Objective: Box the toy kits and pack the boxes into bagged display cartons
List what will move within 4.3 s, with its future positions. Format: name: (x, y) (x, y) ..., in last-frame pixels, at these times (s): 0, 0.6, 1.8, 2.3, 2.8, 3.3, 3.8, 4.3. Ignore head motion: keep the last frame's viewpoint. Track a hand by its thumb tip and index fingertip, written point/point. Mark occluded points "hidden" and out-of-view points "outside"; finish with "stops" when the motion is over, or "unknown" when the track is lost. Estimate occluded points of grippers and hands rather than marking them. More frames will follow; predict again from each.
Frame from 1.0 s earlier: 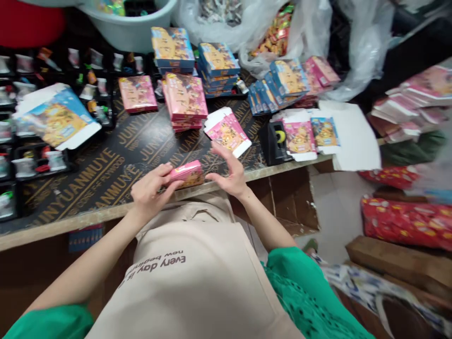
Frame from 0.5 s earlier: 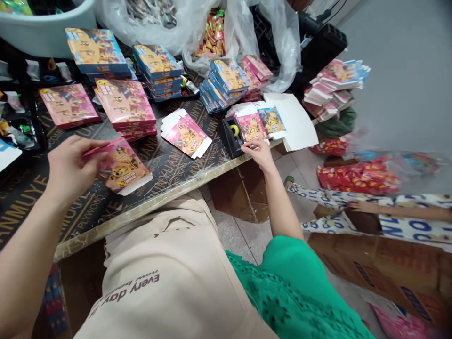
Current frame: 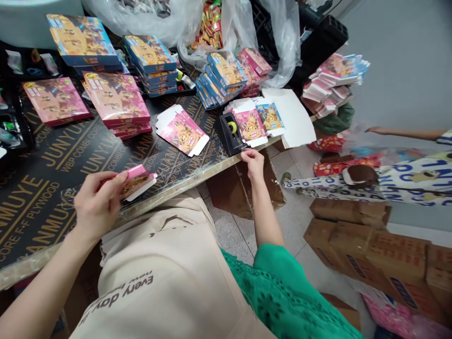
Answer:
pink toy box: (134, 182) (125, 179) (109, 148) (81, 175) (51, 204) (100, 188) (106, 183) (116, 190)
black toy kit tray: outside outside outside outside (43, 168) (137, 173) (144, 170) (148, 179)
left hand: (116, 186)/(126, 172) (116, 182)/(118, 169) (125, 179)/(122, 162) unknown
right hand: (242, 153)/(242, 155) (183, 168)/(179, 161) outside outside (67, 188)/outside (145, 189)/(117, 159) (155, 183)/(125, 156) (159, 190)/(122, 166)

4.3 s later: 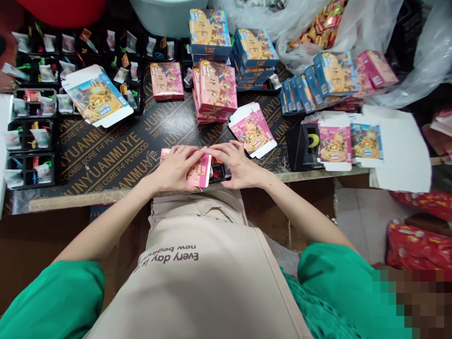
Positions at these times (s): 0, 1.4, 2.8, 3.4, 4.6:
pink toy box: (188, 168) (206, 157) (209, 166) (211, 167) (240, 159)
black toy kit tray: (218, 169) (210, 143) hidden hidden hidden
left hand: (198, 187)/(206, 147) (198, 148)/(209, 142) (209, 160)/(203, 156) (207, 163)/(207, 163) (220, 159)/(238, 147)
right hand: (221, 181)/(203, 150) (229, 133)/(217, 135) (221, 155)/(221, 151) (220, 166)/(218, 162) (312, 176)/(312, 179)

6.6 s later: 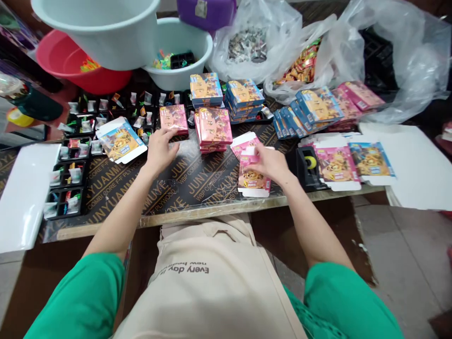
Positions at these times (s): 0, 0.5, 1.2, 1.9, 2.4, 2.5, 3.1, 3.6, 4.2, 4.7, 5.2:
pink toy box: (254, 174) (207, 180) (211, 184) (208, 185) (207, 189) (210, 189) (221, 194) (225, 196) (219, 193) (220, 194) (211, 185)
black toy kit tray: (64, 202) (64, 202) (64, 202) (64, 202) (64, 202) (64, 202) (64, 202) (64, 202) (64, 202) (64, 202) (60, 192)
left hand: (179, 142)/(180, 134) (214, 200)/(218, 174) (198, 170)/(205, 173) (201, 176)/(199, 175) (200, 191)/(199, 188) (207, 194)/(202, 191) (210, 190)/(232, 184) (214, 192)/(226, 187) (209, 190)/(217, 189) (218, 192)/(220, 191) (77, 178)/(56, 173)
right hand: (244, 167)/(255, 154) (219, 190)/(222, 159) (216, 184)/(216, 180) (223, 173)/(219, 174) (217, 187)/(215, 186) (217, 193)/(215, 190) (316, 186)/(316, 185) (323, 194)/(319, 199) (227, 201)/(216, 191) (227, 198)/(229, 186) (216, 197)/(216, 180)

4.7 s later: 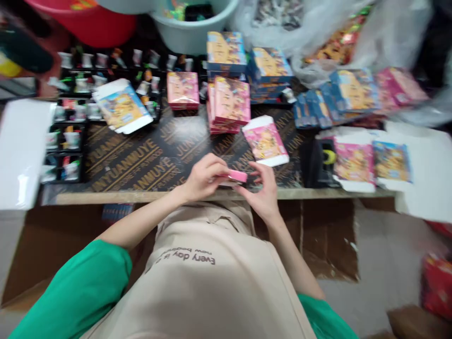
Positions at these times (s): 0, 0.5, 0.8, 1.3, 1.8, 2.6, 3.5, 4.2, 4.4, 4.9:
pink toy box: (232, 178) (221, 169) (224, 166) (195, 171) (198, 161) (153, 166) (200, 167) (203, 170) (204, 178) (207, 166)
black toy kit tray: (62, 169) (57, 156) (66, 157) (97, 162) (89, 166) (121, 155) (231, 169) (234, 174) (233, 181) (236, 167)
black toy kit tray: (64, 139) (64, 139) (64, 139) (105, 138) stops
left hand: (230, 175)/(233, 175) (79, 144)/(57, 136) (97, 151)/(79, 142) (127, 148)/(110, 142) (200, 172)/(207, 159) (185, 172)/(189, 157) (209, 186)/(209, 146) (212, 190)/(216, 151) (212, 194)/(222, 160) (222, 181)/(225, 147)
right hand: (237, 184)/(242, 171) (224, 181)/(226, 164) (226, 178)/(231, 157) (202, 181)/(203, 162) (115, 175)/(102, 154) (171, 172)/(152, 133) (233, 186)/(224, 155) (235, 192)/(225, 162) (232, 193)/(218, 164) (234, 163)/(231, 155)

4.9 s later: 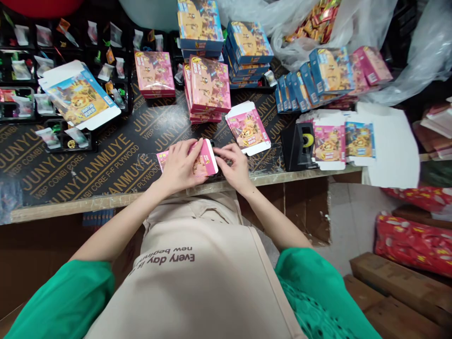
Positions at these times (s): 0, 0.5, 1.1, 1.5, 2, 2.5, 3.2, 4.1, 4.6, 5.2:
pink toy box: (188, 160) (214, 165) (210, 166) (210, 168) (210, 169) (217, 172) (232, 163) (232, 162) (229, 156) (147, 112)
black toy kit tray: (215, 160) (217, 147) (211, 155) hidden hidden hidden hidden hidden hidden hidden
left hand: (205, 174)/(205, 138) (204, 162)/(214, 156) (198, 153)/(200, 152) (202, 160)/(201, 160) (200, 158)/(199, 161) (210, 166)/(216, 161) (209, 163)/(234, 154) (210, 160)/(236, 154) (212, 159)/(224, 154) (153, 116)/(161, 105)
right hand: (216, 155)/(212, 147) (241, 125)/(218, 132) (228, 148)/(225, 135) (226, 148)/(221, 153) (217, 149)/(221, 152) (224, 162)/(223, 159) (318, 166)/(319, 163) (309, 174)/(303, 173) (232, 167)/(220, 159) (246, 133)/(250, 112)

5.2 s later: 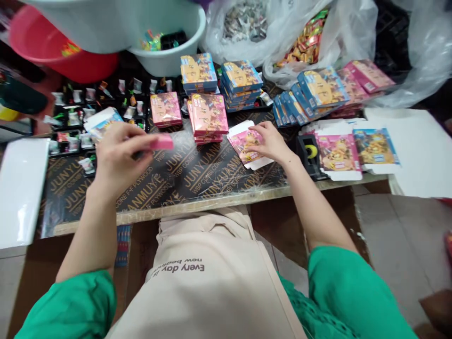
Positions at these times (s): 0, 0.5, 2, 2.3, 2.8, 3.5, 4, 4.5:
pink toy box: (154, 142) (164, 103) stops
pink toy box: (249, 145) (250, 145) (213, 175) (210, 179) (209, 182) (206, 185) (223, 180) (224, 180)
left hand: (160, 144)/(166, 135) (172, 119)/(172, 113) (196, 164)/(205, 167) (197, 173)/(200, 170) (204, 172)/(201, 170) (197, 185)/(200, 182) (211, 175)/(231, 168) (213, 180)/(234, 174)
right hand: (246, 150)/(248, 131) (241, 153)/(240, 131) (215, 178)/(218, 173) (228, 167)/(225, 168) (223, 168)/(223, 168) (218, 180)/(215, 176) (323, 176)/(323, 171) (326, 180)/(325, 183)

